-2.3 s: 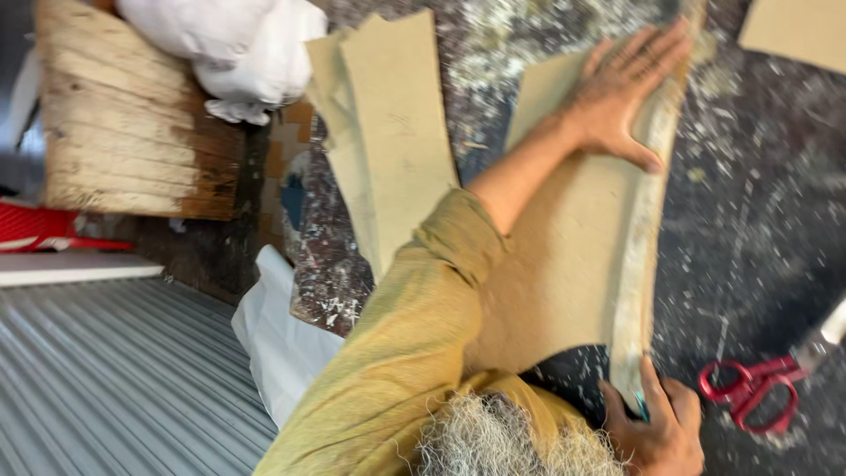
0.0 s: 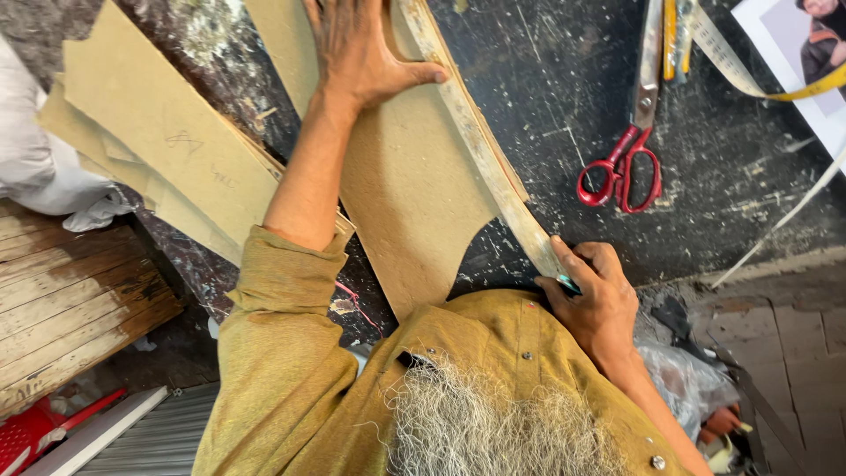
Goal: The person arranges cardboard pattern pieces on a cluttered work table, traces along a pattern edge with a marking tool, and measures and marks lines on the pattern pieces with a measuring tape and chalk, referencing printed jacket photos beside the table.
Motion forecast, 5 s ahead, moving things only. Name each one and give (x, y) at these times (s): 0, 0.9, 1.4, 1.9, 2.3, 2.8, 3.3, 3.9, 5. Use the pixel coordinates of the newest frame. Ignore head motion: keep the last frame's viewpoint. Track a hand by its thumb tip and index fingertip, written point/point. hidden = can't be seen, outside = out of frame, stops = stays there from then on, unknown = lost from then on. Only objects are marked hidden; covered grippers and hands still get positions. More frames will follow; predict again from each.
cardboard sleeve pattern: (397, 145) (388, 134) (384, 138) (379, 143) (376, 147) (377, 138) (401, 139) (397, 134) (369, 138)
curved wooden ruler: (456, 99) (452, 86) (449, 83) (447, 94) (454, 116) (461, 102) (476, 106) (476, 93) (450, 85)
teal utility knife: (567, 283) (566, 282) (564, 283) (562, 296) (564, 301) (680, 235) (662, 215) (628, 200) (465, 101)
right hand: (542, 283)/(553, 241) (538, 282)/(552, 239) (534, 282)/(551, 239) (530, 296)/(548, 253) (527, 303)/(545, 258) (680, 218)/(658, 190) (666, 227)/(648, 213) (640, 226)/(619, 186) (491, 134)/(474, 91)

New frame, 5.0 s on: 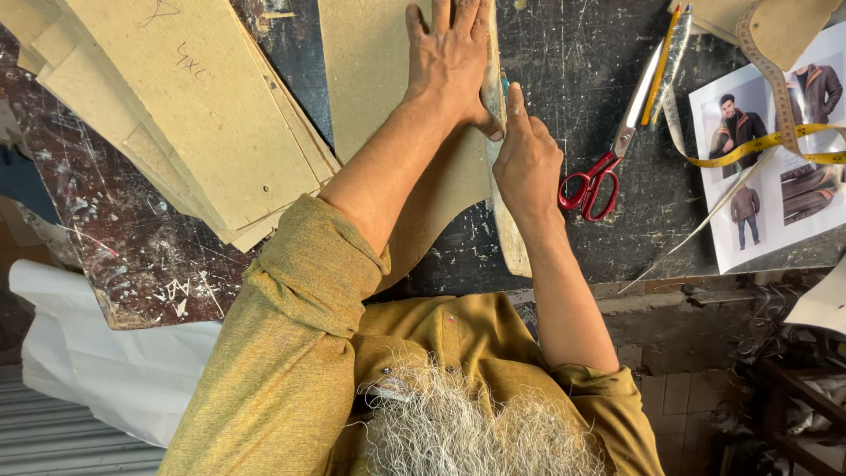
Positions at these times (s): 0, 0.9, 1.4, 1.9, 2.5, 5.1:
teal utility knife: (505, 90) (504, 102) (509, 149) (524, 218) (508, 39) (529, 227)
left hand: (492, 142)/outside (492, 138)/(478, 8) unknown
right hand: (513, 126)/(518, 84) (515, 158)/(520, 103) (513, 203)/(522, 150) (531, 253)/(540, 206) (515, 76)/(525, 32) (537, 265)/(546, 215)

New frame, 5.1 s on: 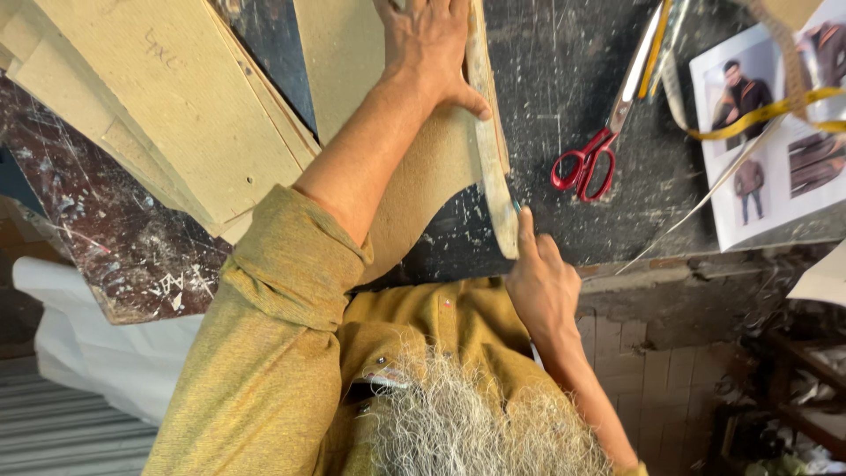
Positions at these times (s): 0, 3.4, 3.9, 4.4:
teal utility knife: (517, 208) (491, 22) (497, 101) (520, 200)
right hand: (527, 247)/(534, 195) (500, 74)/(510, 18) (509, 157)/(515, 100) (530, 257)/(533, 205)

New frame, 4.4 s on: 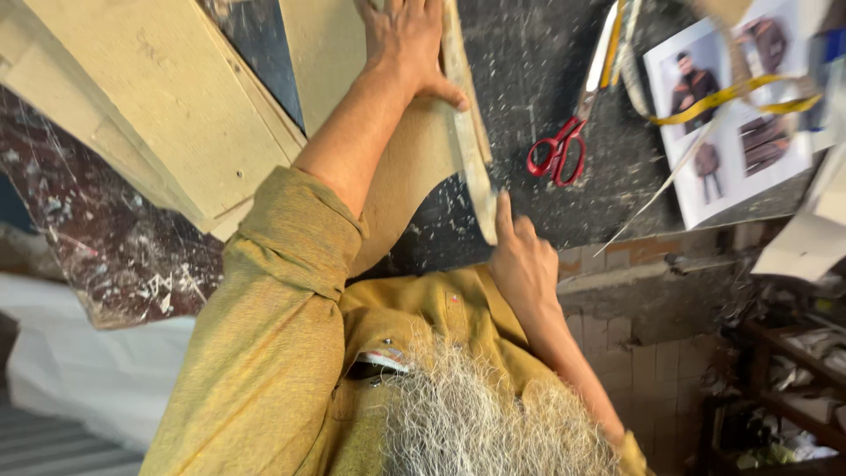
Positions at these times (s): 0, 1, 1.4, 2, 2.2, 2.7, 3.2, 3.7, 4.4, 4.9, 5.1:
cardboard sleeve pattern: hidden (392, 80) (386, 71) (419, 101) (418, 102) (415, 104) (423, 106) (420, 105) (417, 108) (413, 114) (411, 120)
teal utility knife: (498, 193) (644, 111) stops
red-handled scissors: (578, 122) (589, 114) (592, 133) (507, 207) (507, 213) (515, 159) (522, 74) (515, 74) (515, 65) (508, 54) (504, 62)
right hand: (510, 241)/(509, 190) (574, 144)/(601, 143) (569, 153)/(576, 161) (496, 223)/(498, 237) (498, 227)/(500, 240) (503, 176)/(497, 178) (501, 146)/(496, 143) (499, 145)/(499, 150) (497, 130)/(497, 131) (494, 119)/(493, 121) (491, 121)/(490, 127)

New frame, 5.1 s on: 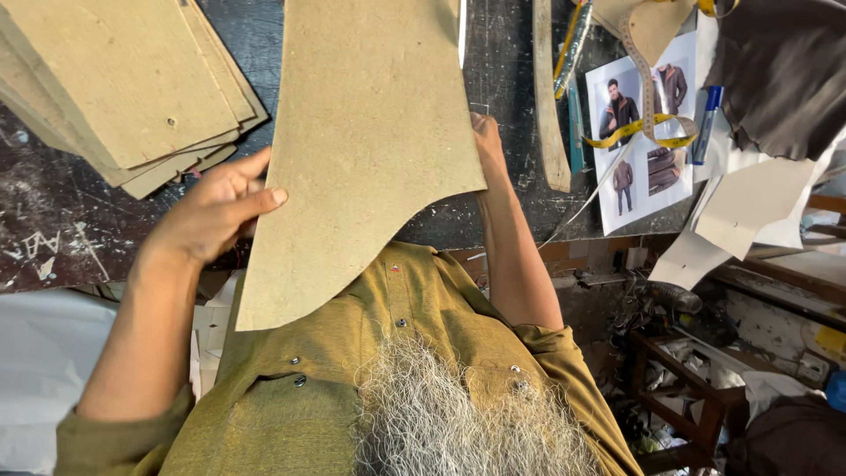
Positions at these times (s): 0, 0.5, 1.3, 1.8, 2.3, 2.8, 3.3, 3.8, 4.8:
cardboard sleeve pattern: (373, 93) (376, 87) (376, 90) (369, 83) (369, 84) (397, 113) (282, 24) outside outside
red-handled scissors: (463, 59) (464, 54) (460, 53) (452, 44) (451, 36) (475, 87) (497, 134) (490, 144) (496, 98)
bunch of long cardboard pattern pieces: (119, 53) (119, 53) (119, 53) (119, 53) (119, 53) (119, 53) (119, 53) (119, 53) outside
left hand: (289, 178)/(282, 130) (335, 114)/(303, 48) (328, 128)/(304, 75) (330, 133)/(297, 76) (329, 130)/(291, 74) (350, 144)/(311, 83) (230, 29)/outside outside (122, 146)/(71, 116)
right hand: (446, 113)/(443, 121) (446, 104)/(450, 115) (444, 94)/(446, 106) (434, 82)/(442, 99) (427, 76)/(439, 100) (433, 77)/(419, 87) (472, 155)/(495, 166) (467, 170)/(483, 176) (175, 147)/(144, 55)

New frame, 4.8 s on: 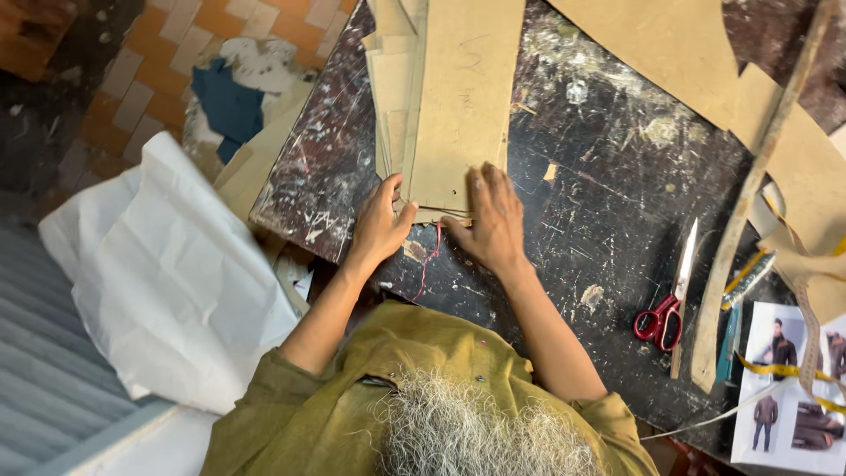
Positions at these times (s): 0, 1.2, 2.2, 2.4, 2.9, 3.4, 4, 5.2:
bunch of long cardboard pattern pieces: (463, 86) (556, 94) stops
cardboard pattern with armhole cutout: hidden (448, 120) (448, 121) (451, 118) (561, 115) (563, 114) (563, 112) (748, 168)
left hand: (412, 203)/(397, 175) (391, 194)/(380, 170) (378, 185)/(372, 170) (379, 177)/(380, 162) (410, 195)/(419, 194) (384, 188)/(391, 192) stops
right hand: (449, 219)/(479, 169) (509, 208)/(540, 183) (457, 211)/(486, 178) (444, 219)/(484, 178) (549, 197)/(526, 209) (544, 196)/(518, 206) (546, 197)/(523, 208) (542, 208)/(617, 189)

